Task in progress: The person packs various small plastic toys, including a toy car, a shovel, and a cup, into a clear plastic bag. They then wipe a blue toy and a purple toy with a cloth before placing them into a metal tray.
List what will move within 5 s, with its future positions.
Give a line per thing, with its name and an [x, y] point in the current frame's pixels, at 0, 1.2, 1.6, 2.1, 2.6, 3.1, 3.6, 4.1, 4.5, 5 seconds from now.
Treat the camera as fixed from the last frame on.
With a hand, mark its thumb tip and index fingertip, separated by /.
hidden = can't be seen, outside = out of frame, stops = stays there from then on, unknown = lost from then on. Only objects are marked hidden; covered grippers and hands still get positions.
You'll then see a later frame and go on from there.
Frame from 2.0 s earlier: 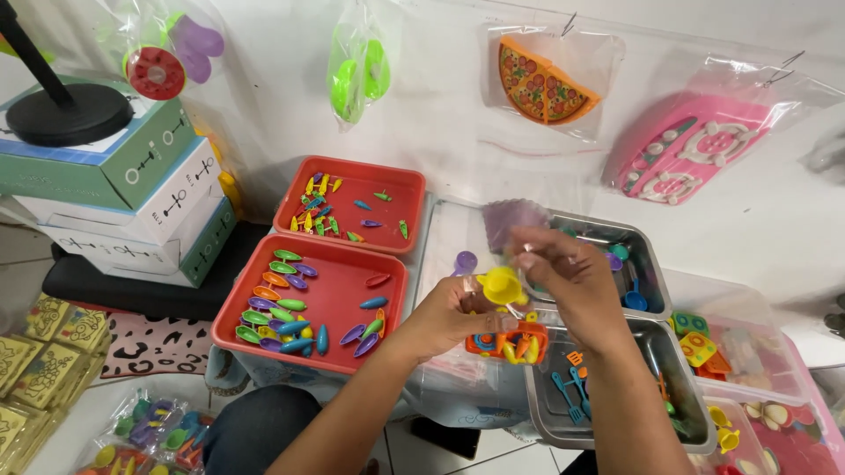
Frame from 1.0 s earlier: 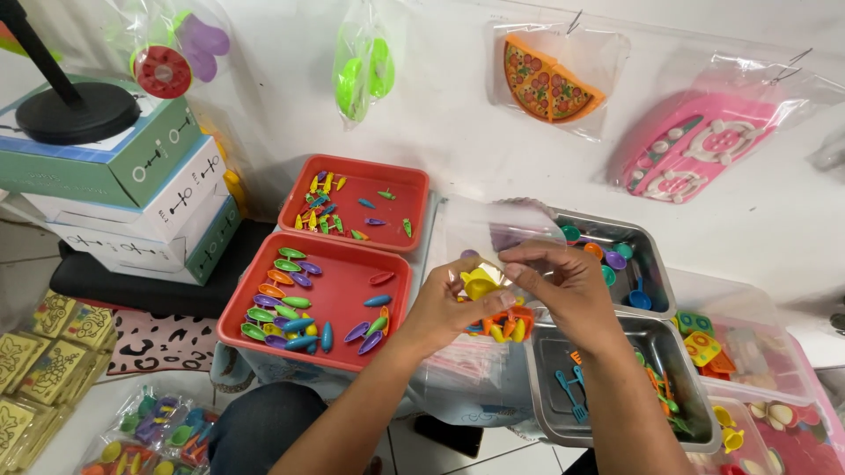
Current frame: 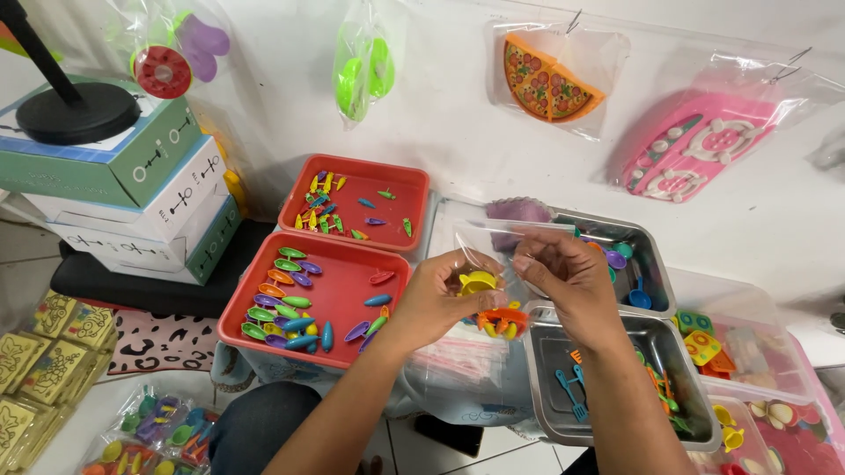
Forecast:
clear plastic bag of small toys: [494, 281] [502, 277] [485, 274] [483, 271] [467, 274] [462, 275] stops
purple toy scoop: [469, 259] [469, 259] [469, 259] [469, 259] [469, 259] [512, 234] [565, 202] [467, 236] [470, 250] [467, 260]
left hand: [504, 302]/[501, 275] [492, 285]/[486, 252] [487, 287]/[483, 264] [473, 302]/[479, 288] [453, 242]/[465, 228] [470, 247]/[481, 234] [471, 252]/[482, 237] [473, 255]/[478, 236] [470, 256]/[479, 235] [467, 248]/[477, 229]
right hand: [517, 263]/[518, 232] [504, 283]/[513, 250] [507, 270]/[504, 237] [498, 272]/[495, 246] [518, 241]/[480, 252] [473, 261]/[466, 242] [596, 210]/[609, 198] [509, 239]/[508, 227] [508, 240]/[504, 213] [501, 253]/[541, 184]

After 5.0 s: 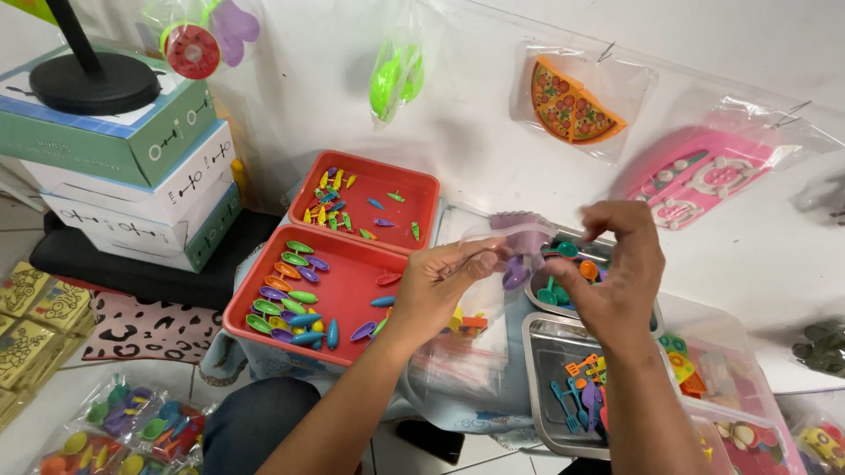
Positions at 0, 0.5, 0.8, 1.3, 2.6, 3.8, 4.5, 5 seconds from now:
clear plastic bag of small toys: [483, 285] [487, 287] [498, 284] [500, 288] [495, 292] [511, 285] [535, 302] [535, 284]
purple toy scoop: [515, 273] [515, 284] [534, 281] [511, 321] [517, 298] [539, 291] [563, 307] [564, 283]
left hand: [496, 261]/[506, 243] [502, 271]/[506, 243] [499, 311]/[505, 292] [497, 299]/[506, 286] [482, 259]/[495, 256] [489, 265]/[490, 256] [513, 294]/[504, 243] [527, 321]/[518, 294]
right hand: [530, 268]/[574, 206] [517, 277]/[518, 268] [535, 269]/[534, 264] [513, 300]/[515, 272] [527, 283]/[524, 274] [545, 281]/[551, 268] [567, 278]/[580, 266] [662, 260]/[588, 237]

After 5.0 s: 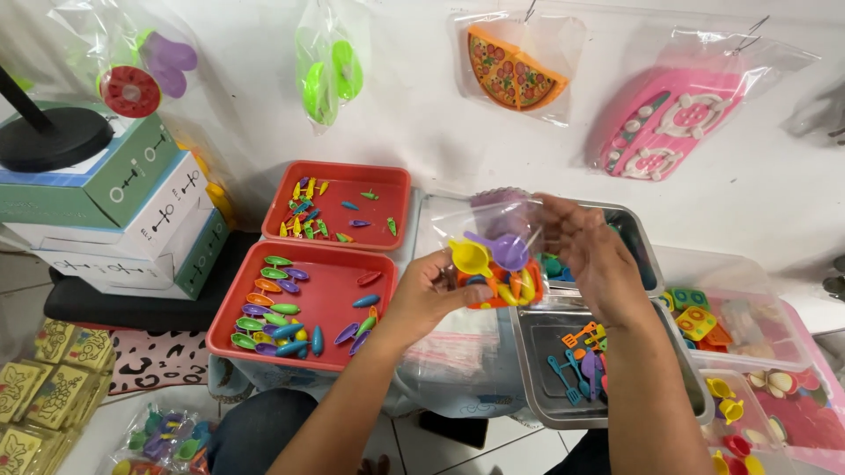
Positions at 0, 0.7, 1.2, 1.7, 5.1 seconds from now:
clear plastic bag of small toys: [491, 257] [472, 233] [434, 319] [166, 407] hidden
purple toy scoop: [508, 252] [479, 217] [453, 302] [174, 380] hidden
left hand: [486, 296]/[478, 269] [476, 292]/[467, 248] [437, 364]/[423, 333] [182, 440]/[175, 431] unknown
right hand: [606, 211]/[539, 200] [509, 284]/[513, 262] [454, 336]/[454, 310] [336, 377]/[319, 343] [659, 325]/[672, 311]

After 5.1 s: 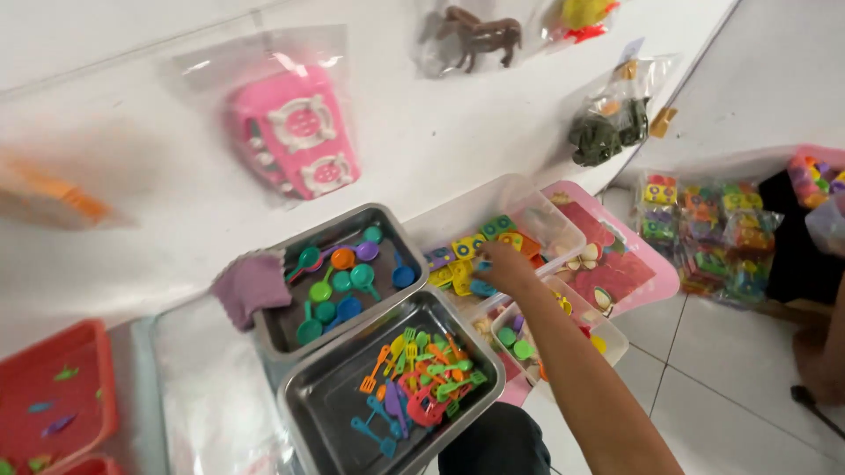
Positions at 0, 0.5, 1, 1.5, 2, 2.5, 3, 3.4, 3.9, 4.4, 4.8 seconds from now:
blue toy stove: [483, 281] [411, 322] [231, 422] outside outside outside outside outside outside outside outside
purple cloth: [251, 286] [251, 286] [251, 286] [182, 311] [254, 284] [224, 415] outside [216, 470] [226, 461] [222, 468] [233, 457]
right hand: [474, 278]/[477, 255] [453, 272]/[459, 264] [255, 423]/[243, 402] [149, 400]/[130, 392] [168, 335]/[195, 321] outside outside outside outside outside outside

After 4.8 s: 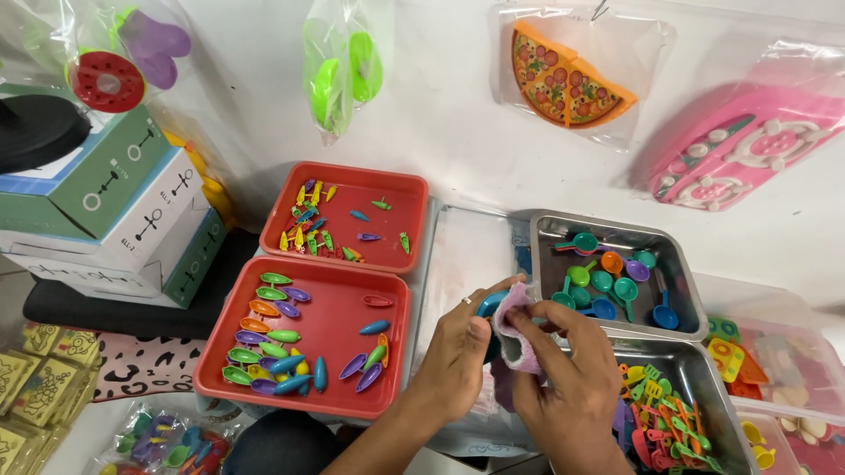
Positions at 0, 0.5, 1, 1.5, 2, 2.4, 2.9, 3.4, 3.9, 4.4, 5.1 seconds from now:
blue toy stove: [491, 321] [494, 322] [499, 337] [458, 300] [440, 293] [477, 314] [482, 321] [455, 295] [478, 304] [498, 307] [500, 325]
purple cloth: [516, 336] [529, 329] [535, 324] [487, 325] [449, 353] [498, 333] [535, 321] [564, 299] [502, 313] [514, 343] [564, 340]
left hand: [477, 319]/[523, 286] [469, 321]/[520, 276] [492, 325]/[525, 320] [426, 274]/[471, 249] [383, 286]/[442, 253] [460, 297]/[499, 261] [479, 297]/[473, 251] [435, 274]/[460, 242] [460, 284]/[502, 255] [466, 294]/[522, 267] [470, 292]/[514, 269]
right hand: [527, 360]/[515, 317] [529, 348]/[525, 309] [528, 338]/[528, 311] [498, 375]/[482, 311] [463, 386]/[448, 339] [510, 364]/[491, 305] [519, 341]/[521, 321] [588, 304]/[586, 287] [518, 353]/[497, 307] [523, 373]/[504, 333] [586, 334]/[589, 301]

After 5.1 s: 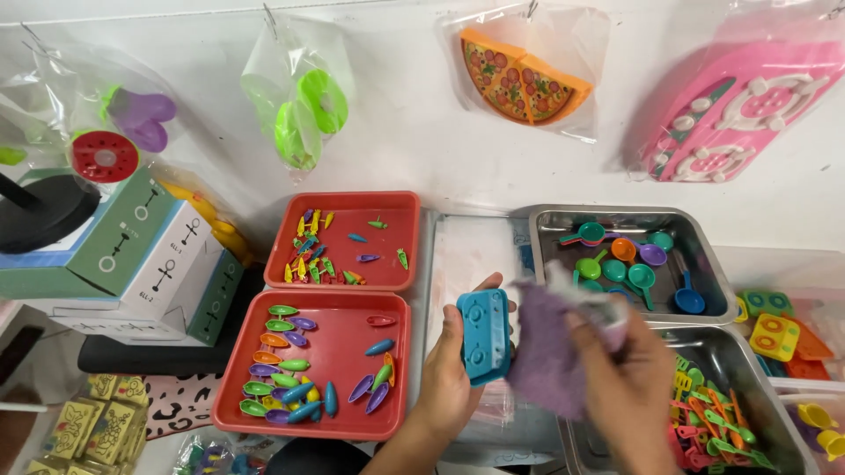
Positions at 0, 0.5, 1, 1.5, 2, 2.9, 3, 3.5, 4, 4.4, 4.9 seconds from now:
blue toy stove: [485, 336] [486, 347] [495, 354] [486, 347] [479, 335] [476, 320] [476, 320] [472, 319] [490, 318] [492, 330] [481, 334]
purple cloth: [557, 344] [512, 331] [523, 332] [524, 338] [508, 354] [489, 371] [494, 363] [491, 372] [498, 358] [513, 368] [505, 340]
left hand: [448, 308]/[497, 278] [460, 323]/[501, 328] [464, 315]/[505, 333] [456, 311]/[495, 333] [452, 300]/[510, 285] [440, 296]/[494, 277] [440, 298]/[494, 276] [436, 301]/[488, 270] [456, 307]/[507, 285] stops
right hand: [578, 336]/[578, 301] [518, 372]/[500, 331] [532, 367]/[510, 324] [537, 364]/[517, 320] [517, 381]/[497, 349] [499, 402]/[472, 366] [501, 394]/[477, 353] [494, 406]/[469, 372] [506, 387]/[485, 346] [532, 389]/[491, 344] [523, 367]/[500, 326]

